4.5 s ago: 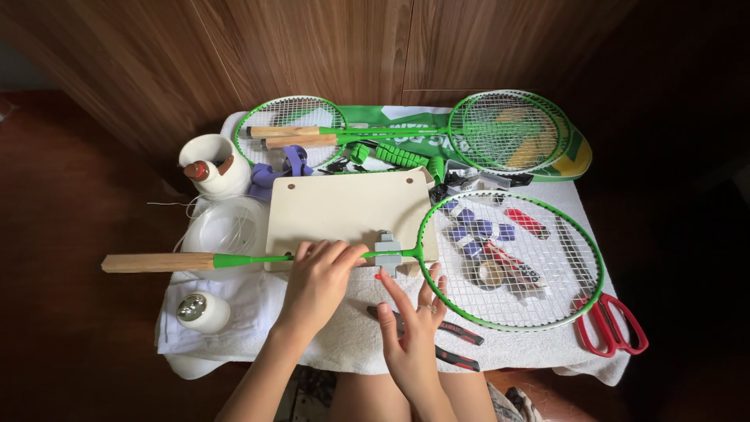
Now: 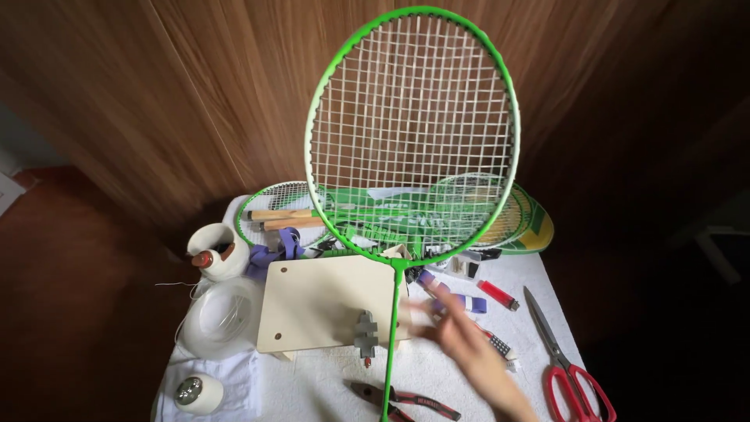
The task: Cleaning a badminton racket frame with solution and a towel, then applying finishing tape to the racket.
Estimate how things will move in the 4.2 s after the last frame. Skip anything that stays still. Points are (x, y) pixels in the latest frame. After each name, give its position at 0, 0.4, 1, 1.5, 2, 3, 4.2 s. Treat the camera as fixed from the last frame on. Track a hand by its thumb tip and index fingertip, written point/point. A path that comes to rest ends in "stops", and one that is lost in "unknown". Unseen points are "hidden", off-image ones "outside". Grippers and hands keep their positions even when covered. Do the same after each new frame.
green and white badminton racket: hidden (426, 284) (419, 294) (409, 295) (409, 295) (431, 311) (407, 258)
white bottle with silver pump: (199, 394) (199, 394) (199, 394) (199, 394) (199, 394) (202, 385) (287, 389)
small folded white towel: (229, 393) (229, 393) (229, 393) (229, 393) (229, 393) (229, 393) (205, 391)
right hand: (438, 321)/(422, 288) (412, 303)/(401, 310) (400, 313)/(390, 317) (390, 315)/(380, 314) (393, 315)/(382, 315) (448, 318)/(432, 312) (393, 341)/(407, 305)

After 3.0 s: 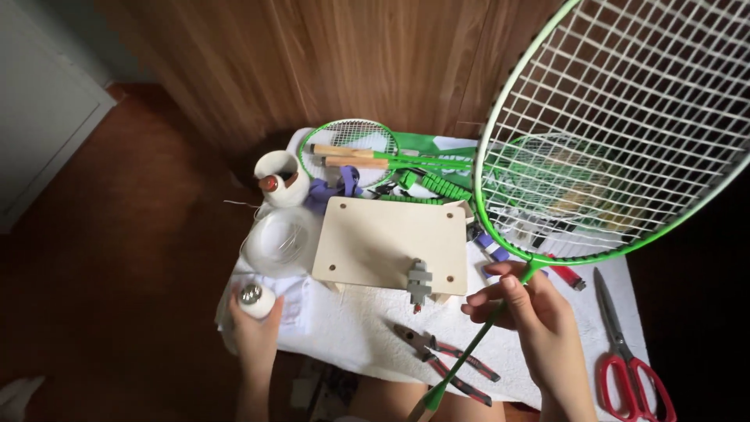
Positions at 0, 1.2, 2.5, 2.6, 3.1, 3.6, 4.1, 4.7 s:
green and white badminton racket: (534, 265) (489, 208) (476, 197) stops
white bottle with silver pump: (255, 300) (333, 317) (339, 319) (346, 309) (520, 236) (592, 191) (553, 242) (537, 242)
small folded white towel: (287, 307) (257, 306) (267, 291) (260, 298) (353, 281) (500, 270) (512, 275) (514, 279)
left hand: (284, 303)/(234, 286) (251, 319)/(206, 327) (229, 309)/(241, 282) (246, 311)/(240, 286) (302, 283)/(317, 259) (420, 230)/(458, 225) (439, 244)/(474, 234) (447, 243)/(479, 237)
right hand: (511, 278)/(492, 269) (440, 291)/(458, 259) (326, 339)/(341, 296) (341, 334)/(349, 291) (524, 262)/(514, 193) (602, 224)/(603, 152) (535, 274)/(567, 218) (527, 276)/(524, 225)

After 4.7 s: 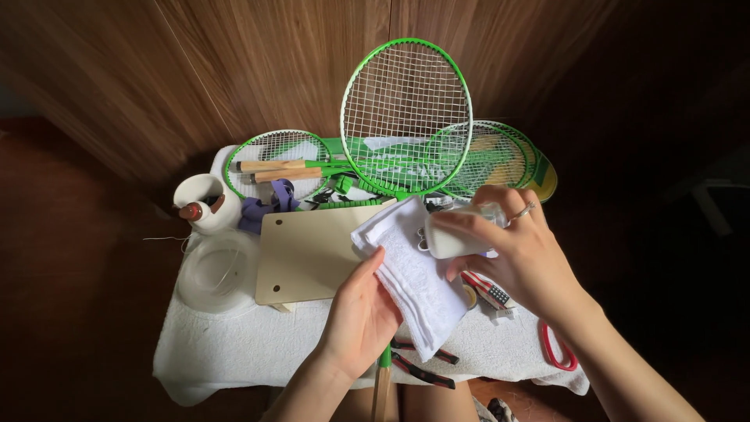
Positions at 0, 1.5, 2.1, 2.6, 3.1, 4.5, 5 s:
green and white badminton racket: (400, 195) (400, 195) (400, 195) (400, 195) (400, 195) hidden (499, 156)
white bottle with silver pump: (457, 234) (440, 251) (435, 298) (239, 358) hidden (249, 336) (249, 336)
small folded white towel: (412, 279) (403, 282) (311, 264) (184, 263) (266, 273) (443, 241) (473, 216)
left hand: (375, 248)/(409, 236) (367, 258)/(398, 244) (308, 291)/(299, 261) (189, 283)/(177, 256) (268, 282)/(259, 259) unknown
right hand: (457, 267)/(444, 219) (435, 290)/(421, 244) (421, 329)/(427, 277) (247, 377)/(241, 320) (251, 363)/(250, 325) (464, 246)/(453, 234) (487, 211)/(465, 200)

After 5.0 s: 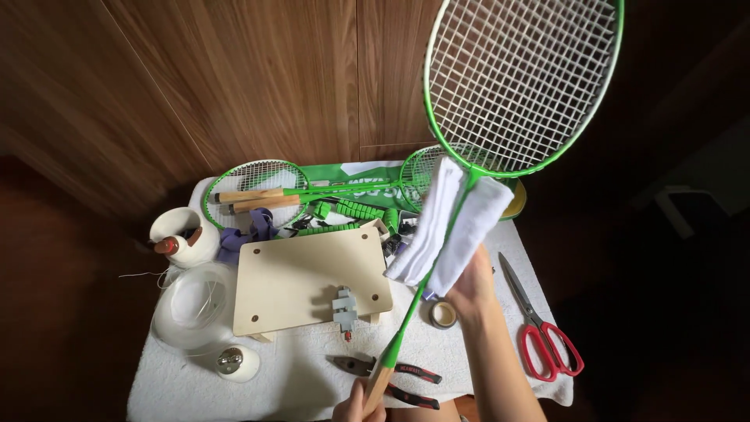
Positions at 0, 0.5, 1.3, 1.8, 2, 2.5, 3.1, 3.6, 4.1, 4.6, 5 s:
green and white badminton racket: (475, 173) (427, 113) (450, 6) (462, 150) (466, 201) (372, 275) (371, 293) (375, 321) (367, 323) (361, 324) (345, 300)
small folded white towel: (451, 231) (385, 284) (378, 268) (407, 260) (439, 249) (355, 330) (447, 290) (484, 224) (498, 174) (457, 258) (390, 334)
left hand: (367, 390)/(379, 391) (384, 411)/(376, 386) (381, 349)/(363, 316) unknown
right hand: (464, 225)/(443, 216) (388, 272)/(377, 268) (405, 284)/(393, 267) (420, 261)/(408, 262) (462, 231)/(435, 236) (379, 302)/(355, 313) (484, 302)/(437, 274) (510, 222)/(508, 194) (517, 176)/(504, 151) (478, 266)/(471, 241) (421, 343)/(402, 319)

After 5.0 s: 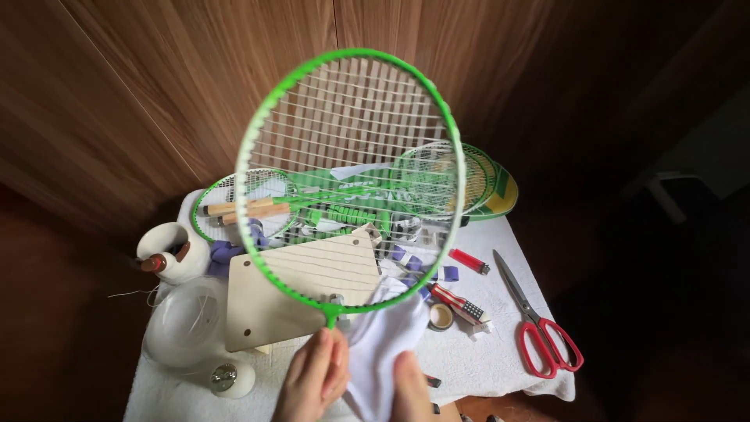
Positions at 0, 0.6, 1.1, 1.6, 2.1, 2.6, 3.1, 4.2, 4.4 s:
green and white badminton racket: (332, 311) (383, 345) (309, 313) (369, 322) (366, 339) (347, 337) (357, 361) (471, 187) (449, 150)
small folded white towel: (382, 340) (448, 189) (451, 310) (411, 270) (393, 260) (531, 194) (459, 205) (486, 203) (421, 228)
left hand: (322, 334)/(335, 363) (361, 366)/(372, 387) (308, 329)/(333, 336) (358, 345)/(375, 347) (358, 368)/(370, 377) (339, 365)/(348, 371) (345, 383)/(349, 372) (381, 403)/(354, 348) (378, 376)/(356, 351)
right hand: (413, 348)/(393, 323) (440, 239)/(453, 204) (468, 309)/(443, 286) (395, 301)/(391, 267) (398, 283)/(381, 241) (545, 215)/(552, 187) (473, 182)/(449, 194) (508, 196)/(495, 176) (436, 220)/(425, 204)

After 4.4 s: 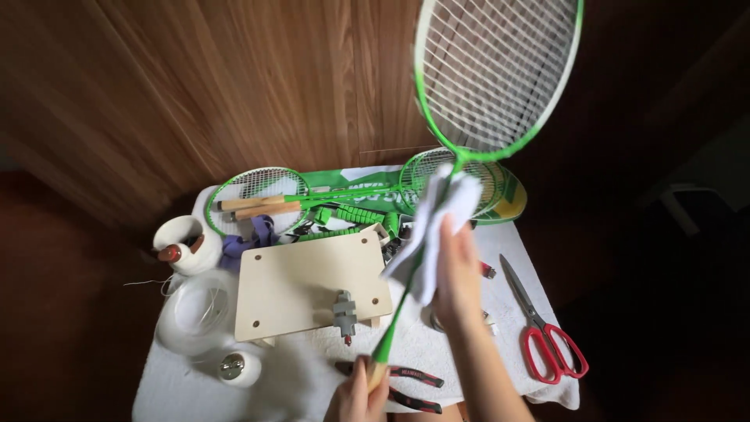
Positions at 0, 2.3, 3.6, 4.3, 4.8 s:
green and white badminton racket: (462, 157) (307, 141) (374, 215) (375, 218) (375, 221)
small folded white towel: (434, 232) (180, 385) stops
left hand: (386, 379)/(364, 353) (345, 394)/(341, 385) (401, 400)/(400, 402) (398, 412)/(397, 404) (396, 420)/(388, 392)
right hand: (451, 223)/(439, 207) (420, 409)/(400, 394) (438, 399)/(422, 389) (439, 287)/(437, 272) (392, 274)/(394, 256)

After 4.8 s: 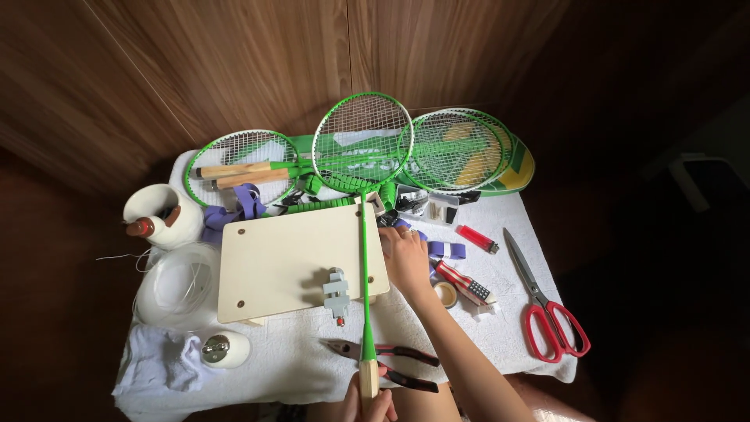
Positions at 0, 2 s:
green and white badminton racket: (363, 193) (257, 117)
left hand: (384, 396)/(377, 368) (326, 388)/(317, 381)
right hand: (381, 250)/(383, 230) (449, 272)/(453, 259)

